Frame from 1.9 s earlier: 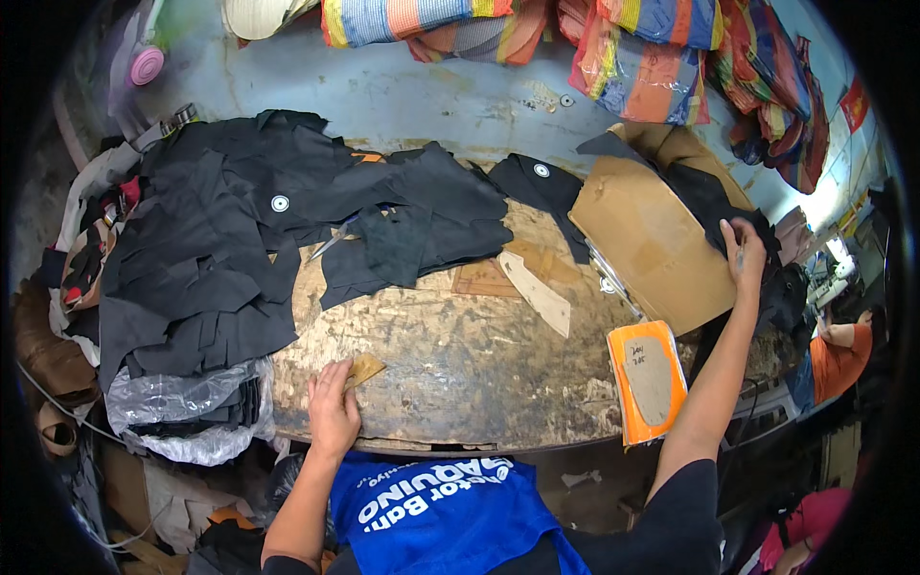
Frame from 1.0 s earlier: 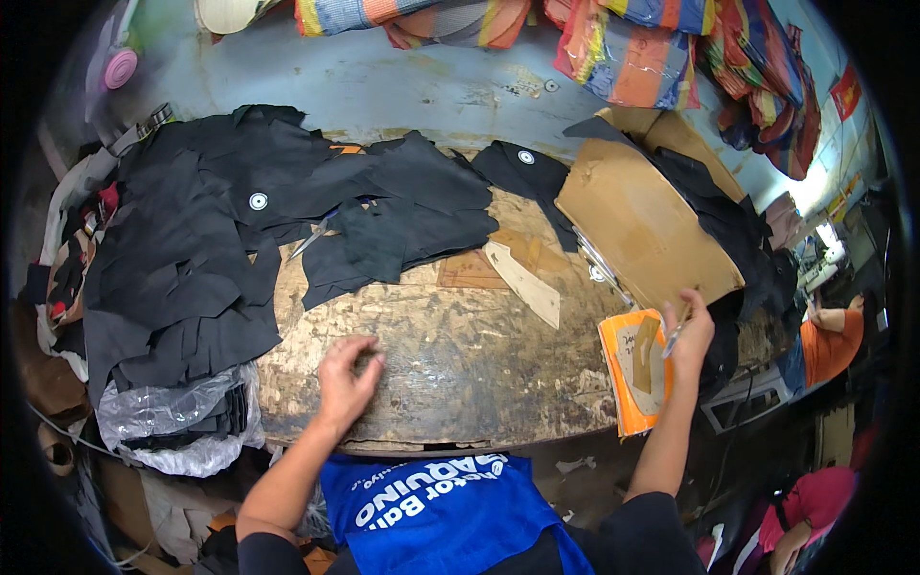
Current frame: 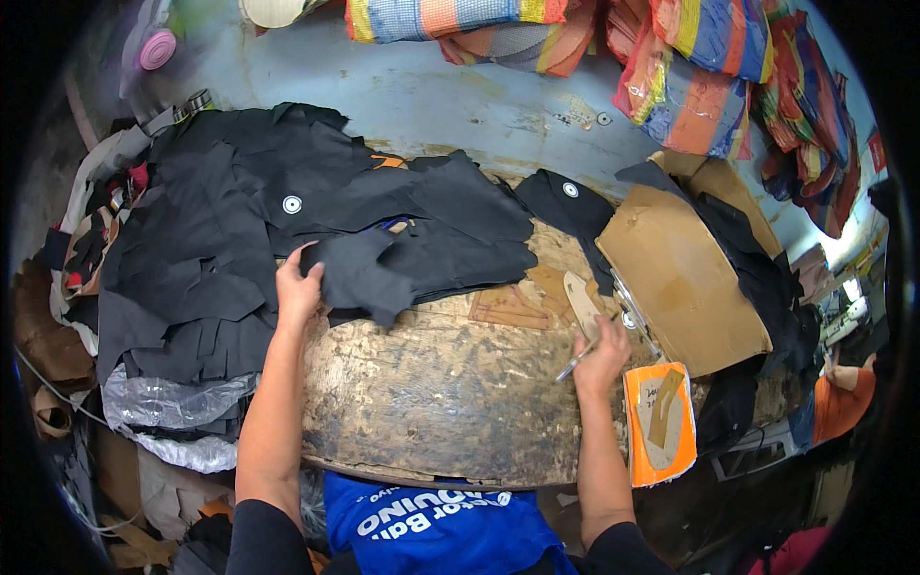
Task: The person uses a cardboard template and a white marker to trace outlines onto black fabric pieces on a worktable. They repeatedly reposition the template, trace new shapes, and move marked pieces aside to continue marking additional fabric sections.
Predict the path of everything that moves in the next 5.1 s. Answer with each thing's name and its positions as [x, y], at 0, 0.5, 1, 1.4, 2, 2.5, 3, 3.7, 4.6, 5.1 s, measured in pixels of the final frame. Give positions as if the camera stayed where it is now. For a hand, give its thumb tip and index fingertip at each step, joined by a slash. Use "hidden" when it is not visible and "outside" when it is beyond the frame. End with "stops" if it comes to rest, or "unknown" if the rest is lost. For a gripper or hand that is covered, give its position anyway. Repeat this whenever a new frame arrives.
marker pen: [576, 359] [480, 303] [492, 328] [540, 413] [577, 402] [596, 408] [498, 351] [463, 408] [461, 297] [476, 404]
small jagged black fabric piece: [359, 276] [253, 278] hidden hidden hidden hidden hidden hidden hidden hidden
notched black fabric piece: [448, 262] [419, 265] [410, 271] [465, 381] [435, 375] [457, 385] [443, 370] [414, 356] [428, 352] hidden
arched black fabric piece: hidden hidden hidden [387, 285] [387, 285] [387, 285] [387, 285] [387, 285] [411, 267] [423, 323]
left hand: [321, 264]/[317, 241] [347, 350]/[343, 339] [371, 351]/[360, 330] [400, 349]/[351, 311] [276, 358]/[271, 343] [292, 384]/[286, 366] [341, 374]/[337, 362] [336, 367]/[321, 353] [438, 424]/[442, 388] [364, 337]/[335, 327]
right hand: [584, 332]/[599, 321] [466, 288]/[461, 268] [485, 294]/[472, 279] [518, 403]/[555, 378] [529, 370]/[564, 351] [545, 383]/[580, 361] [498, 314]/[504, 301] [477, 378]/[470, 370] [454, 279]/[444, 265] [446, 387]/[451, 361]

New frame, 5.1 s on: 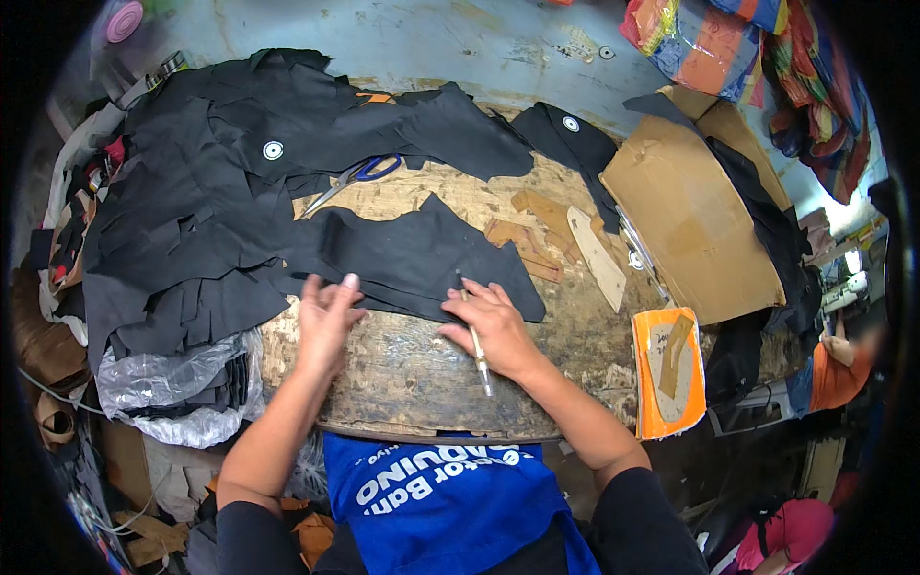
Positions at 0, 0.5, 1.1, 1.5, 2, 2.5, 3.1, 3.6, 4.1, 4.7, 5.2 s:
marker pen: [477, 349] [495, 370] [526, 354] [481, 418] [619, 299] [600, 379] [568, 387] [569, 390] [569, 391] [568, 389] [532, 341]
curved cream and tan cardboard template: [598, 259] [598, 259] [598, 259] [598, 259] [599, 256] [515, 335] [481, 351] [483, 350] [484, 349] [485, 350] [469, 337]
arched black fabric piece: [417, 262] [416, 289] [418, 312] [444, 371] [403, 384] stops
left hand: [354, 283]/[323, 275] [387, 318]/[404, 310] [346, 316]/[328, 285] [352, 367]/[332, 333] [313, 368]/[292, 328] [379, 382]/[375, 367] [487, 396]/[477, 359] [486, 392]/[479, 357] [485, 386]/[483, 356] [486, 388]/[484, 355] [456, 267]/[464, 284]
right hand: [445, 332]/[449, 304] [490, 356]/[483, 344] [510, 334]/[504, 316] [448, 389]/[446, 352] [609, 284]/[618, 264] [557, 348]/[551, 343] [541, 375]/[549, 353] [546, 369]/[555, 356] [548, 366]/[557, 355] [551, 364]/[555, 352] [481, 344]/[475, 334]

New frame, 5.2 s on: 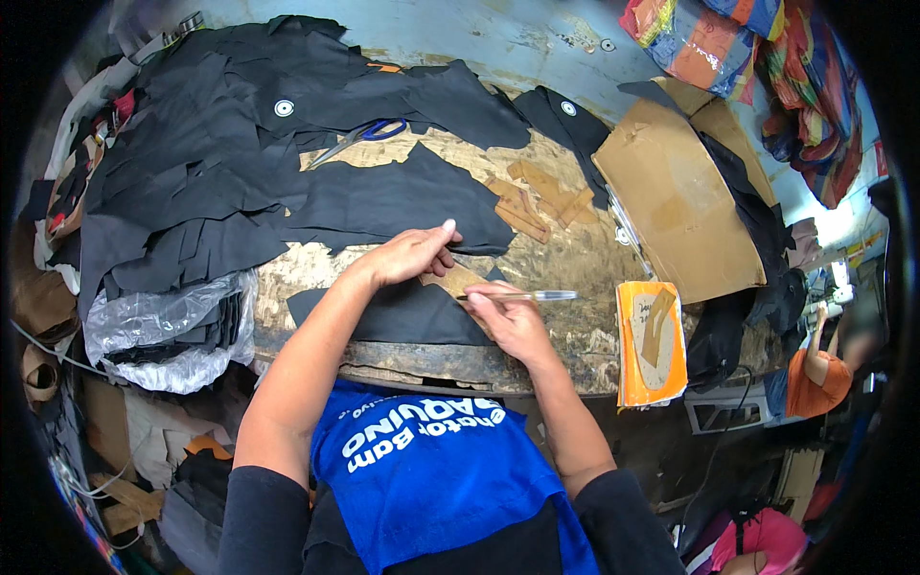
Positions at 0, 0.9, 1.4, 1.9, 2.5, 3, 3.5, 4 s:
marker pen: [520, 296] [535, 322] [551, 328] [526, 265] [454, 242] [443, 222] [546, 308] [569, 303]
curved cream and tan cardboard template: [461, 283] [472, 292] [487, 301] [464, 287] [425, 267] [424, 271] [475, 292] [473, 296]
left hand: [452, 220]/[457, 243] [448, 219]/[453, 232] [473, 296]/[463, 280] [488, 331]/[468, 284] [493, 336]/[470, 291] [492, 332]/[472, 293] [489, 333]/[463, 286] [476, 341]/[453, 290]
right hand: [472, 296]/[466, 288] [495, 326]/[498, 324] [504, 332]/[507, 332] [478, 269]/[479, 264] [425, 268]/[428, 267] [414, 244]/[417, 245] [516, 301]/[519, 299] [532, 285]/[527, 284]

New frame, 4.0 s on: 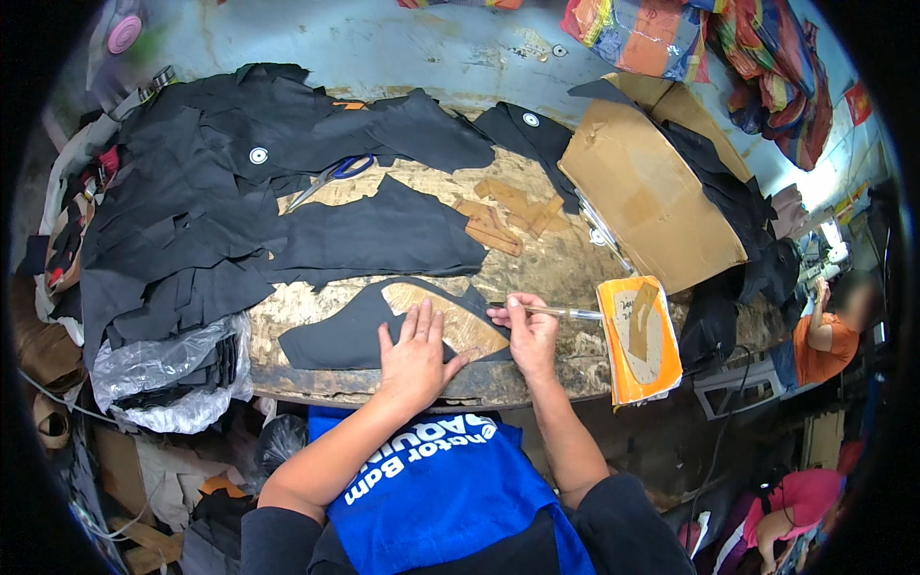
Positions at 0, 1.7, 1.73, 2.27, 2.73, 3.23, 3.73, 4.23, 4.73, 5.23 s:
marker pen: [549, 310] [543, 356] [539, 355] [534, 310] [489, 271] [524, 303] [522, 305] [522, 307] [543, 304] [470, 361]
curved cream and tan cardboard template: [451, 316] [456, 317] [456, 317] [455, 312] [447, 313] [391, 346] [392, 346] [391, 345] [379, 304] [384, 335]
left hand: [463, 359]/[435, 312] [463, 351]/[443, 315] [462, 350]/[443, 313] [465, 347]/[443, 310] [463, 350]/[442, 321] [394, 378]/[372, 353] [395, 377]/[373, 353] [398, 375]/[374, 350] [338, 339]/[332, 330] [401, 406]/[394, 357]
right hand: [510, 298]/[506, 298] [500, 358]/[496, 353] [497, 357]/[495, 354] [504, 314]/[507, 315] [450, 276]/[451, 279] [479, 300]/[481, 305] [482, 300]/[482, 305] [480, 304]/[482, 309] [507, 283]/[505, 276] [444, 352]/[450, 326]

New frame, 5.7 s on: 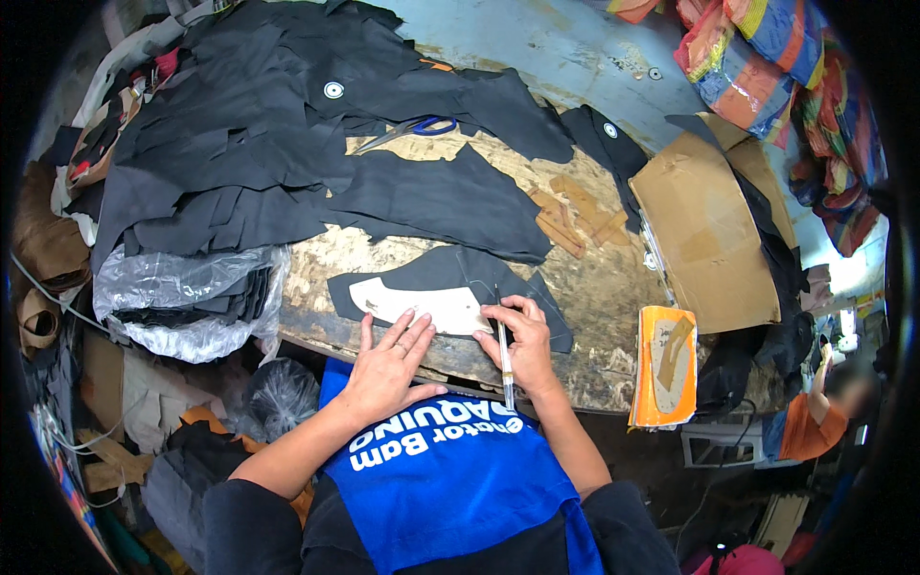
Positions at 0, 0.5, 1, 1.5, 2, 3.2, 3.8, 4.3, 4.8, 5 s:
marker pen: [503, 351] [488, 349] [488, 349] [483, 285] [389, 262] [467, 256] [522, 324] [507, 324] [530, 333] [500, 335]
curved cream and tan cardboard template: [418, 306] [407, 305] [408, 305] [396, 299] [363, 294] [400, 301] [409, 303] [407, 303] [362, 262] [347, 258]
left hand: [441, 392]/[429, 329] [434, 379]/[417, 327] [435, 376]/[416, 327] [446, 386]/[423, 320] [450, 388]/[425, 327] [449, 388]/[429, 319] [450, 389]/[431, 316] [450, 389]/[431, 318] [351, 295]/[319, 286] [335, 286]/[307, 280]
right hand: [476, 336]/[486, 311] [467, 335]/[473, 313] [467, 334]/[471, 311] [433, 290]/[428, 287] [363, 301]/[378, 304] [428, 274]/[435, 276] [485, 317]/[490, 318] [472, 325]/[474, 326] [481, 317]/[482, 315] [448, 324]/[454, 324]

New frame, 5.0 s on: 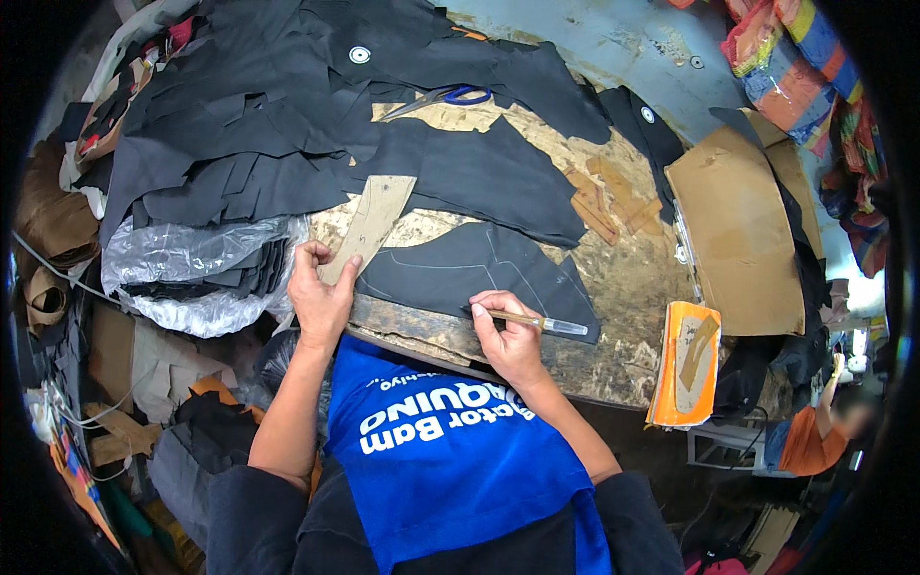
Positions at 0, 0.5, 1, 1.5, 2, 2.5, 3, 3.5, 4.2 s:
marker pen: [528, 321] [525, 327] [541, 320] [546, 314] [544, 312] [542, 310] [543, 310] [538, 310] [580, 309]
curved cream and tan cardboard template: [369, 230] [368, 228] [368, 229] [369, 228] [373, 228] [375, 227] [375, 225] [374, 227] [330, 205]
left hand: [355, 260]/[326, 253] [352, 261]/[325, 252] [351, 259]/[324, 252] [351, 260]/[333, 242] [356, 260]/[338, 242] [357, 259]/[338, 240] [356, 259]/[339, 239] [355, 260]/[338, 240] [318, 252]/[306, 244]
right hand: [474, 306]/[480, 305] [476, 307]/[481, 307] [491, 302]/[491, 305] [496, 299]/[496, 300] [492, 298]/[493, 297] [491, 296]/[493, 298] [489, 297]/[492, 297] [487, 298]/[489, 298] [549, 285]/[543, 286]

